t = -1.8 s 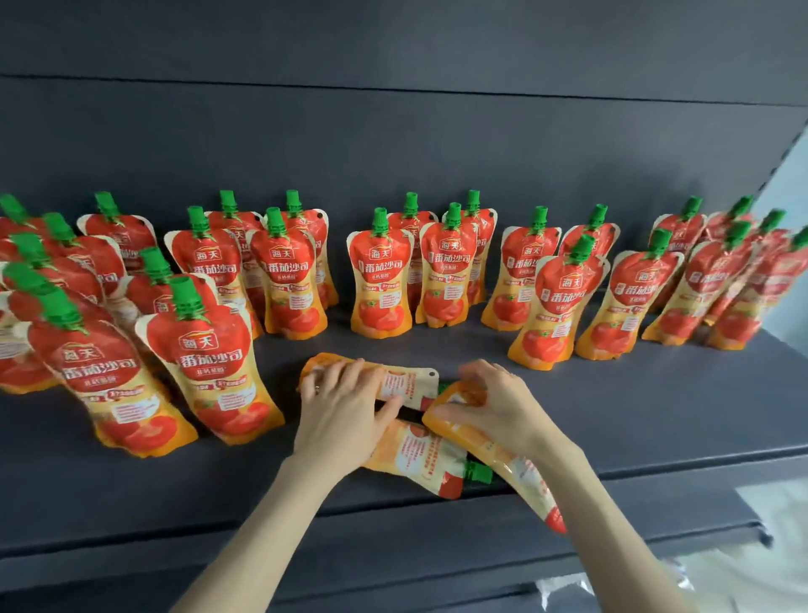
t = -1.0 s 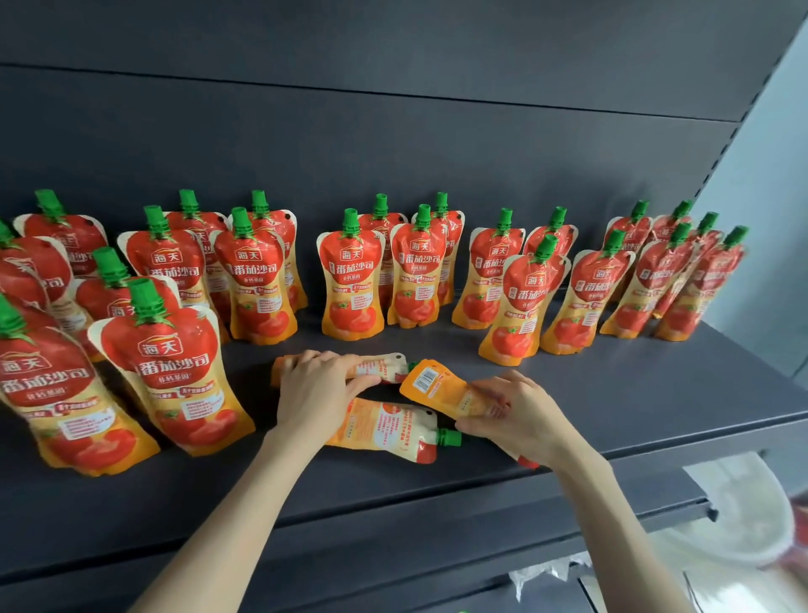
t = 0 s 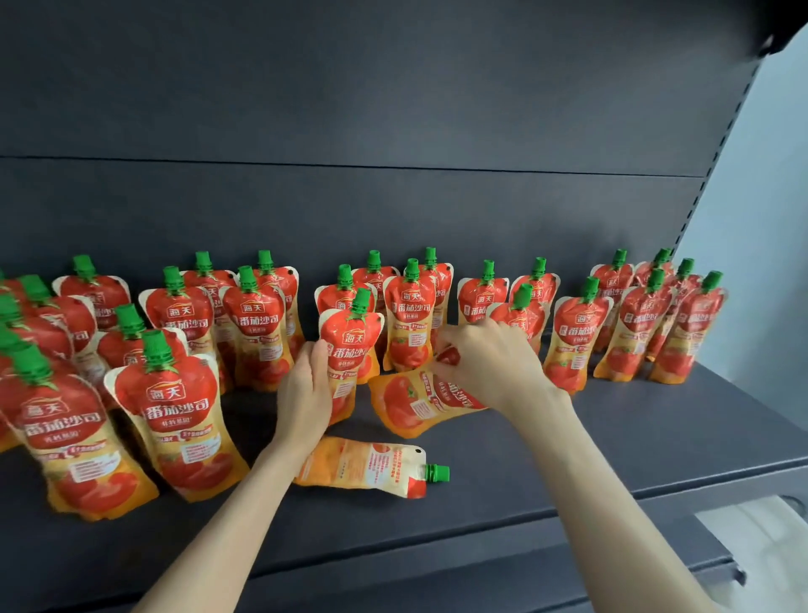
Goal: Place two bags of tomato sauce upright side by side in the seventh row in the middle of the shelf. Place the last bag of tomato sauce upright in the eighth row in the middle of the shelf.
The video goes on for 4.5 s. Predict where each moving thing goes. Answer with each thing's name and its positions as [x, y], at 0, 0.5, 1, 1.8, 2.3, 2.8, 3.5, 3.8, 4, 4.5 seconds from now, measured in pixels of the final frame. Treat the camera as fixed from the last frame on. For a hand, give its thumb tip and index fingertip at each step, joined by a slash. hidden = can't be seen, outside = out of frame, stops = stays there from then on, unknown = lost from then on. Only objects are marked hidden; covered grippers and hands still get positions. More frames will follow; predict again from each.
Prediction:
red tomato sauce pouch with green cap: [346, 356] [327, 355] [337, 359] [348, 353] [349, 355] [343, 338] stops
red tomato sauce pouch with green cap: [429, 394] [412, 362] [404, 364] [417, 354] [426, 354] [425, 356] [426, 355] [434, 355] stops
red tomato sauce pouch with green cap: [366, 465] [366, 465] [366, 465] [366, 465] [366, 465] [368, 460] [335, 390] [349, 380] [364, 382] [370, 382]
left hand: [325, 343]/[338, 347] [346, 357]/[329, 330] [350, 367]/[337, 343] [355, 373]/[341, 345] [355, 373]/[341, 344] [391, 487]/[380, 424] [361, 403]/[343, 379] [367, 408]/[351, 376] [379, 413]/[361, 376] [384, 412]/[361, 377]
right hand: [430, 350]/[441, 340] [410, 328]/[396, 294] [388, 363]/[418, 316] [416, 386]/[420, 366] [422, 386]/[427, 365] [425, 387]/[428, 368] [426, 386]/[428, 368] [433, 386]/[435, 368] [434, 386]/[438, 367] [436, 385]/[441, 364]

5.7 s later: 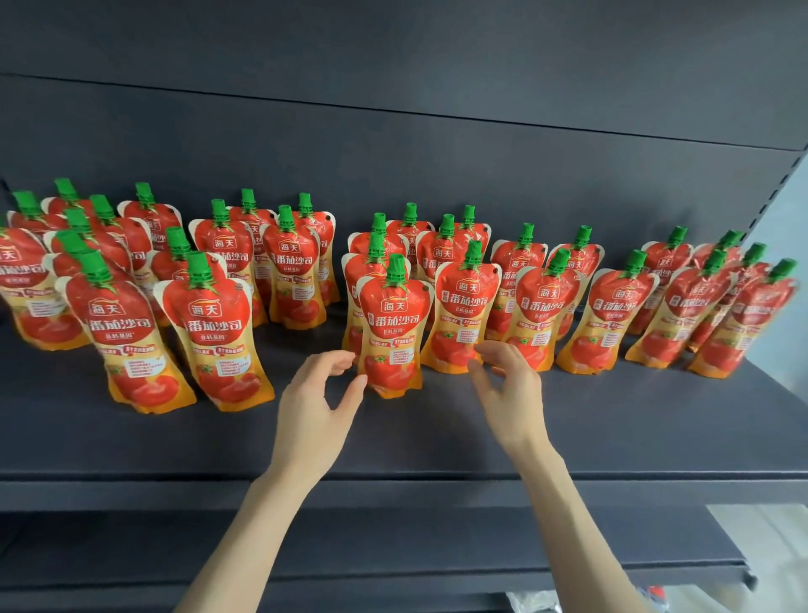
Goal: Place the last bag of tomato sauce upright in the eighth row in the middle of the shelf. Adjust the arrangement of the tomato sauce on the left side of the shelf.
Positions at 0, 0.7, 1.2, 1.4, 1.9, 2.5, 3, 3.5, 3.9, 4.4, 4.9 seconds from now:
red tomato sauce pouch with green cap: [32, 284] [32, 284] [32, 284] [32, 284] [32, 284] [32, 284] [32, 284] [32, 284] [18, 280] [4, 273] outside
red tomato sauce pouch with green cap: [93, 249] [93, 249] [93, 249] [93, 249] [93, 249] [93, 249] [93, 249] [93, 249] [77, 274] [80, 272] [72, 269]
red tomato sauce pouch with green cap: [35, 225] [35, 225] [35, 225] [35, 225] [14, 220] [27, 220] [14, 218] stops
red tomato sauce pouch with green cap: [122, 236] [122, 236] [122, 236] [122, 236] [106, 231] [130, 230] [116, 227] [106, 225] stops
left hand: [362, 379]/[354, 355] [61, 422]/[54, 409] outside outside [20, 181]/[45, 188] [32, 185]/[57, 190] [24, 185]/[47, 190] outside outside/[4, 210] outside/[16, 211] outside/[14, 204]
right hand: [470, 357]/[470, 345] [150, 386]/[154, 376] outside outside [60, 193]/[82, 195] [98, 202]/[106, 208] [92, 202]/[98, 207] [55, 178]/[71, 182] [55, 219]/[69, 226] [71, 220]/[85, 222] [73, 219]/[84, 218]

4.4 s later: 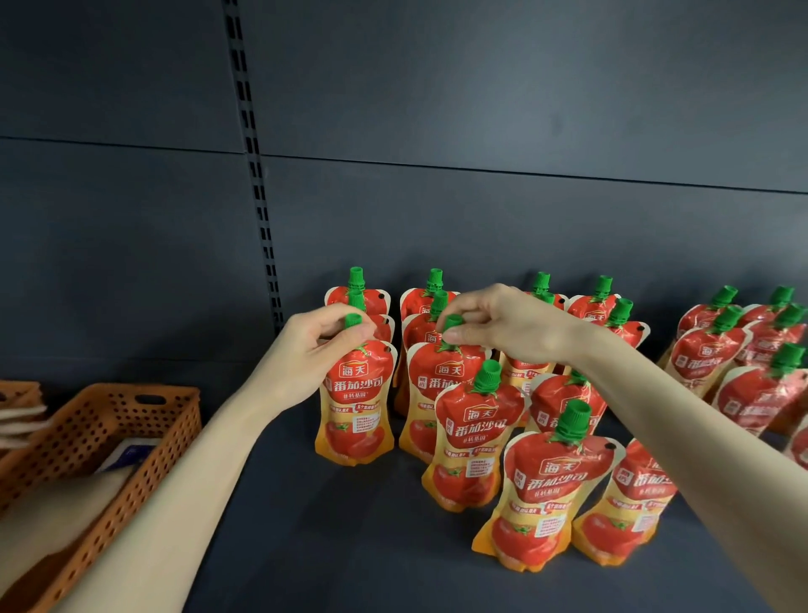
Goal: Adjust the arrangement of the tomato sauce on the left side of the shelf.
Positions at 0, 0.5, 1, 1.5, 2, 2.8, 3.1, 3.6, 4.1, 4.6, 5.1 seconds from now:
red tomato sauce pouch with green cap: [472, 440] [472, 440] [472, 440] [471, 441] [349, 485] [350, 434] [354, 430] [352, 429] [350, 433] [349, 434] [352, 422]
red tomato sauce pouch with green cap: [548, 493] [548, 493] [548, 493] [538, 488] [458, 469] [449, 426] [448, 420] [448, 422] [449, 426] [450, 430] [452, 419]
red tomato sauce pouch with green cap: [355, 396] [353, 395] [355, 369] stops
red tomato sauce pouch with green cap: [436, 392] [434, 391] [443, 359] stops
left hand: [371, 325]/[381, 324] [371, 328]/[379, 317] [402, 323]/[402, 308] [483, 392]/[486, 379] [343, 410]/[345, 399] [371, 508]/[340, 456] [369, 496]/[342, 452] [367, 495]/[340, 447] [364, 491]/[337, 448] [365, 492]/[330, 445] [357, 536]/[341, 506]
right hand: [440, 334]/[433, 330] [440, 332]/[430, 326] [500, 320]/[493, 321] [570, 438]/[557, 394] [468, 403]/[459, 374] [425, 499]/[460, 451] [427, 491]/[457, 451] [430, 487]/[460, 449] [430, 488]/[460, 447] [430, 491]/[461, 445] [486, 532]/[499, 493]

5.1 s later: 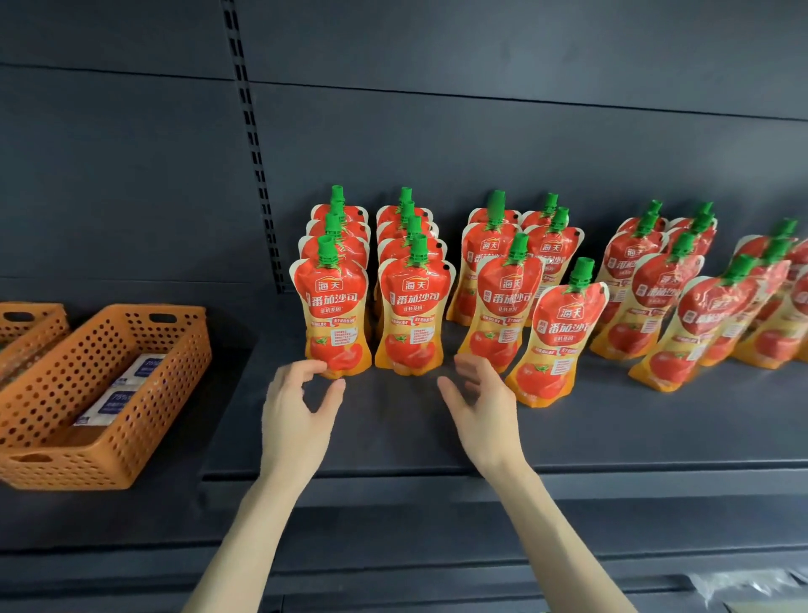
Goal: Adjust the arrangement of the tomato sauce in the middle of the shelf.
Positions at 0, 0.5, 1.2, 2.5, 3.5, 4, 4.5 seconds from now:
red tomato sauce pouch with green cap: [502, 307] [502, 307] [527, 327] [333, 345] stops
red tomato sauce pouch with green cap: [558, 337] [559, 339] [597, 327] [418, 341] stops
left hand: [341, 380]/[328, 360] [504, 347]/[491, 326] [543, 341]/[517, 319] [342, 400]/[325, 368] [337, 400]/[320, 363] [332, 404]/[305, 365] [427, 416]/[426, 406]
right hand: [440, 376]/[451, 352] [540, 361]/[564, 325] [585, 357]/[585, 340] [406, 387]/[427, 361] [405, 386]/[426, 359] [412, 389]/[436, 357] [534, 391]/[525, 385]

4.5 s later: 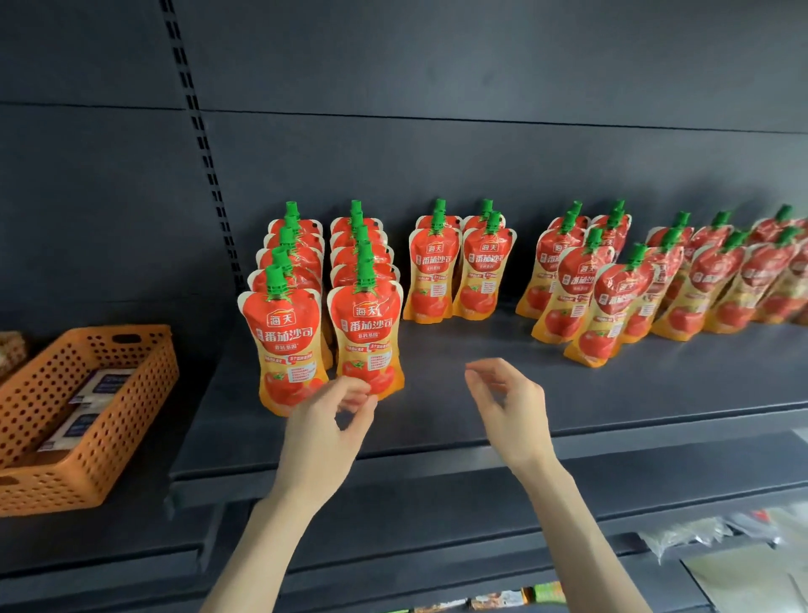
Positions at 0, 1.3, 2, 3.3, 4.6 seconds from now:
left hand: [376, 400]/[375, 392] [433, 239]/[412, 238] [433, 240]/[419, 241] [443, 194]/[433, 195] [437, 186]/[422, 192]
right hand: [471, 372]/[463, 368] [482, 238]/[498, 218] [490, 241]/[497, 223] [477, 202]/[477, 196] [475, 195]/[475, 193]

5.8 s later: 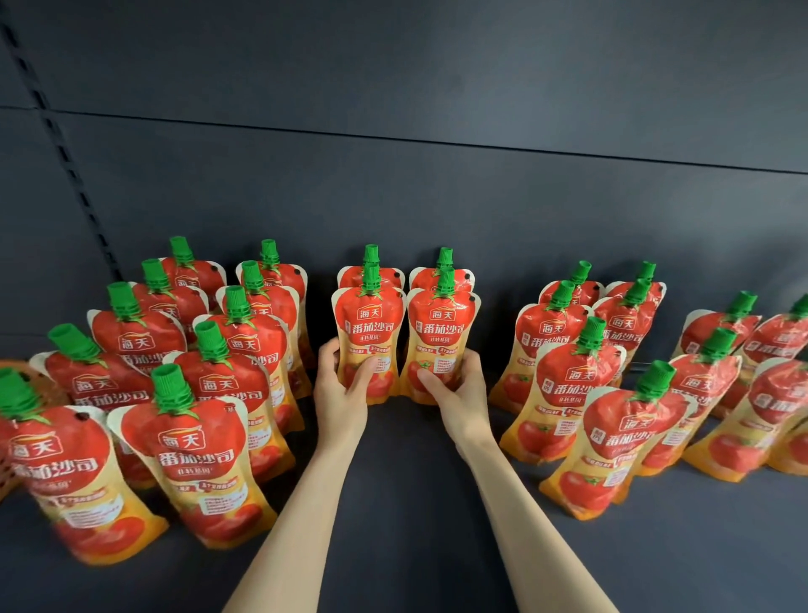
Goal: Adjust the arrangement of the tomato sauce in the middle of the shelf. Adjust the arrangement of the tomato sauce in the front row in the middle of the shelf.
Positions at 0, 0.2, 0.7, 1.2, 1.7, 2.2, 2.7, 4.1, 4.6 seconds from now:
red tomato sauce pouch with green cap: [688, 402] [688, 402] [688, 402] [688, 402] [688, 402] [688, 402] [693, 408] [445, 396] [443, 378]
red tomato sauce pouch with green cap: [619, 445] [619, 445] [619, 445] [619, 445] [619, 445] [619, 445] [616, 453] [365, 396] [360, 375]
left hand: [375, 356]/[350, 337] [370, 356]/[350, 334] [365, 353]/[345, 331] [366, 359]/[337, 334] [394, 398]/[391, 376] [629, 479]/[597, 440] [662, 474]/[600, 452] [378, 419]/[359, 389] [373, 422]/[334, 383]
right hand: [419, 366]/[445, 348] [418, 367]/[445, 348] [421, 367]/[443, 348] [421, 370]/[446, 349] [458, 399]/[460, 377] [709, 509]/[708, 501] [708, 438]/[722, 394] [438, 415]/[447, 400] [430, 426]/[453, 399]

